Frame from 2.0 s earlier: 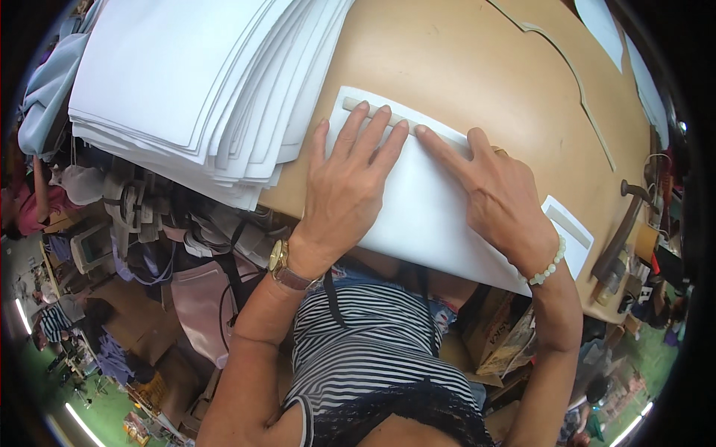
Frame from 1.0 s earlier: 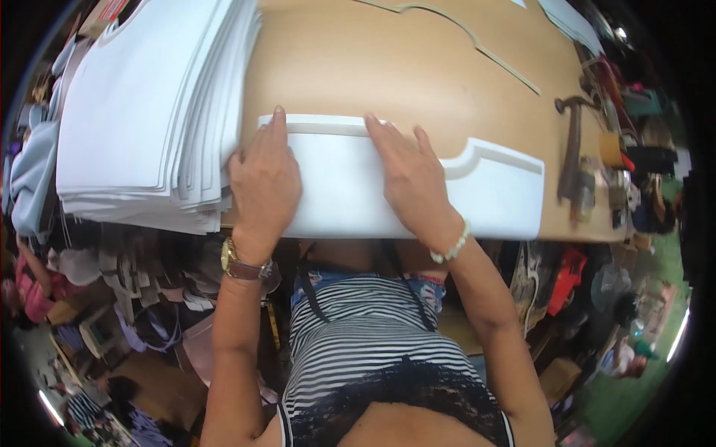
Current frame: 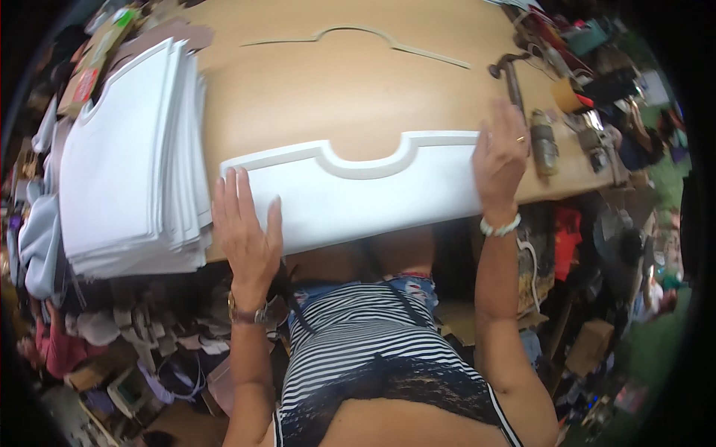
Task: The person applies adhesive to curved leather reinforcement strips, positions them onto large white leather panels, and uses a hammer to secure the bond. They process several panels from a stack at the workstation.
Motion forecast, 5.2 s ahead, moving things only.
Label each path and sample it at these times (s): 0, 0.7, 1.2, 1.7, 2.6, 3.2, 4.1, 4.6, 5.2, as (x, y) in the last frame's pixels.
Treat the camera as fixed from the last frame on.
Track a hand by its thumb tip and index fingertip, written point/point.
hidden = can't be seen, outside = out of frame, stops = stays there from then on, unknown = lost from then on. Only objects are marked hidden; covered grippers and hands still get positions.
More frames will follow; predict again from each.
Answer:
white leather panel with attached strip: (367, 207) (362, 201) (362, 201) (362, 201) (362, 201) (362, 201) (362, 201) (364, 202) (149, 240)
wooden-handled hammer: (515, 92) (523, 163) (489, 164) (455, 173) (391, 157) (308, 155) (491, 81) (519, 101) (519, 101)
left hand: (281, 202)/(252, 170) (396, 233)/(419, 210) (398, 233)/(422, 207) (411, 231)/(427, 200) (402, 249)/(415, 223) (415, 261)/(424, 223) (270, 213)/(233, 186) (252, 223)/(220, 217) (33, 280)/(25, 264)
right hand: (485, 125)/(493, 102) (514, 195)/(534, 172) (492, 194)/(508, 162) (462, 193)/(473, 154) (406, 193)/(391, 150) (343, 175)/(308, 140) (487, 109)/(499, 85) (492, 151)/(511, 145) (473, 107)/(470, 72)

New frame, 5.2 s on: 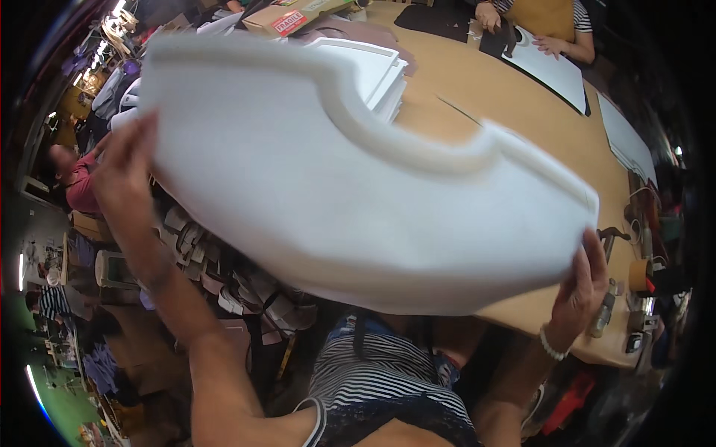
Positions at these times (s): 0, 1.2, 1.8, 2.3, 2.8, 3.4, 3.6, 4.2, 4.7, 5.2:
white leather panel with attached strip: (364, 218) (275, 98) stops
white leather panel with pink face: (233, 341) (233, 341) (218, 368) (220, 371) (276, 302) (446, 310) (490, 281) (485, 269) (475, 274) (475, 274)
left hand: (137, 134)/(139, 115) (210, 290)/(195, 296) (238, 365)/(224, 372) (239, 363)/(231, 364) (277, 301)/(281, 299) (358, 287)/(366, 280) (433, 236)/(449, 225) (465, 253)/(471, 219) (541, 271)/(549, 237) (525, 275)/(529, 269)
right hand: (571, 252)/(581, 225) (390, 196)/(407, 165) (412, 188)/(425, 161) (421, 198)/(438, 172) (328, 307)/(296, 271) (515, 329)/(521, 318) (571, 311)/(582, 304) (530, 281)/(561, 266) (595, 315)/(582, 232) (561, 300)/(553, 247)

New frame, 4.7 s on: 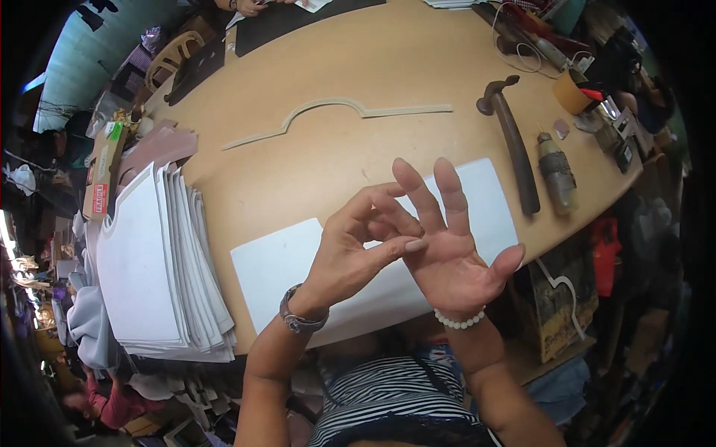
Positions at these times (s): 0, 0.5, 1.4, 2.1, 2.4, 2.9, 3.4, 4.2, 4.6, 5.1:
curved beige reinforcement strip: (322, 101) (322, 101) (327, 100) (327, 111) (332, 113) (307, 124) (340, 269) (366, 262) stops
left hand: (419, 246)/(406, 193) (413, 253)/(419, 238) (324, 105)/(331, 87) (325, 116)/(329, 108) (329, 102)/(337, 105) (299, 115)/(316, 105) (333, 276)/(342, 261) (363, 278)/(378, 260) (361, 282)/(377, 261) (364, 276)/(380, 258)
right hand: (540, 244)/(436, 157) (471, 261)/(412, 209) (460, 213)/(449, 210) (452, 212)/(445, 206) (452, 210)/(445, 205) (425, 230)/(424, 210) (438, 259)/(443, 243) (480, 224)/(481, 201) (471, 225)/(477, 199) (469, 225)/(474, 197)

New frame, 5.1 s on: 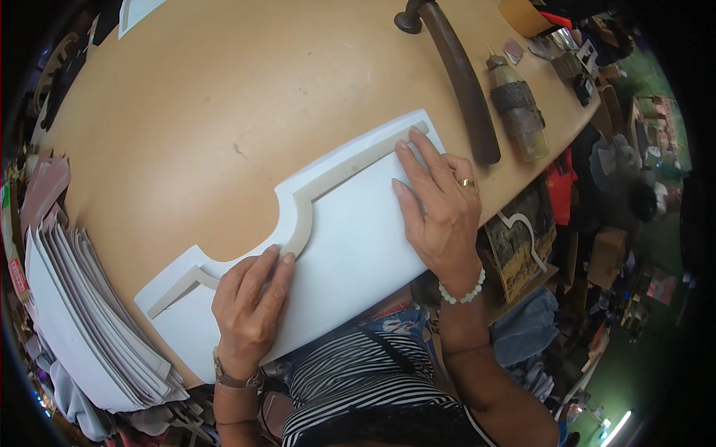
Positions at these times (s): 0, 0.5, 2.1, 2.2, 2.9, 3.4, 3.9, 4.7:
curved beige reinforcement strip: (274, 263) (274, 261) (274, 259) (274, 259) (272, 264) (272, 261) (271, 257) (257, 274)
left hand: (277, 278)/(288, 257) (275, 276)/(288, 257) (276, 279)/(285, 254) (276, 280)/(283, 253) (281, 282)/(287, 254) (286, 279)/(288, 253) (291, 280)/(293, 247) (186, 307)/(168, 297)
right hand: (401, 185)/(403, 148) (399, 185)/(403, 147) (397, 183)/(409, 142) (401, 181)/(412, 140) (404, 179)/(410, 140) (372, 198)/(365, 156) (316, 229)/(311, 185) (285, 267)/(253, 261)

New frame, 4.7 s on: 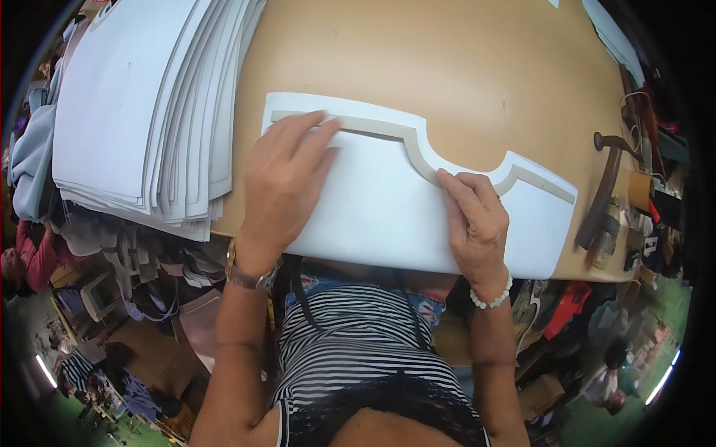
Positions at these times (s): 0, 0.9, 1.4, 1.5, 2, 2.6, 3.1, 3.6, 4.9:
left hand: (328, 151)/(332, 126) (363, 139)/(389, 126) (364, 134)/(382, 121) (352, 127)/(366, 113) (310, 129)/(324, 110) (309, 132)/(324, 112) (307, 132)/(324, 111) (288, 138)/(285, 101) (293, 146)/(291, 103)
right hand: (450, 199)/(443, 174) (438, 199)/(412, 138) (433, 191)/(415, 135) (434, 191)/(416, 134) (436, 192)/(417, 134) (440, 196)/(417, 133) (443, 197)/(418, 132) (441, 195)/(417, 135) (340, 156)/(325, 100)

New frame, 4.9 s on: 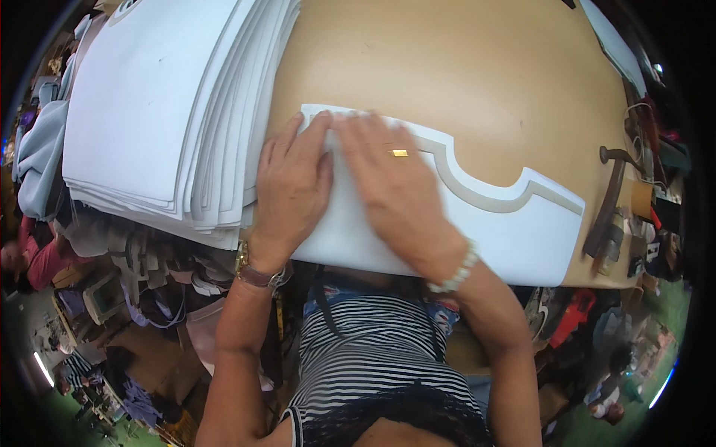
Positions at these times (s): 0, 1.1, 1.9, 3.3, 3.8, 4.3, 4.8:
wooden-handled hammer: (611, 199) (611, 199) (611, 199) (556, 222) (525, 236) (496, 173) (406, 126)
left hand: (323, 159)/(324, 117) (398, 175)/(420, 142) (485, 194)/(509, 185) (482, 271)/(502, 250) (477, 276)/(488, 255) (468, 282)/(486, 258) (468, 291)/(490, 262)
right hand: (371, 170)/(359, 115) (496, 231)/(509, 194) (570, 221)/(588, 203) (541, 252)/(553, 246) (512, 267)/(525, 260) (490, 217)/(506, 201) (420, 170)/(434, 144)

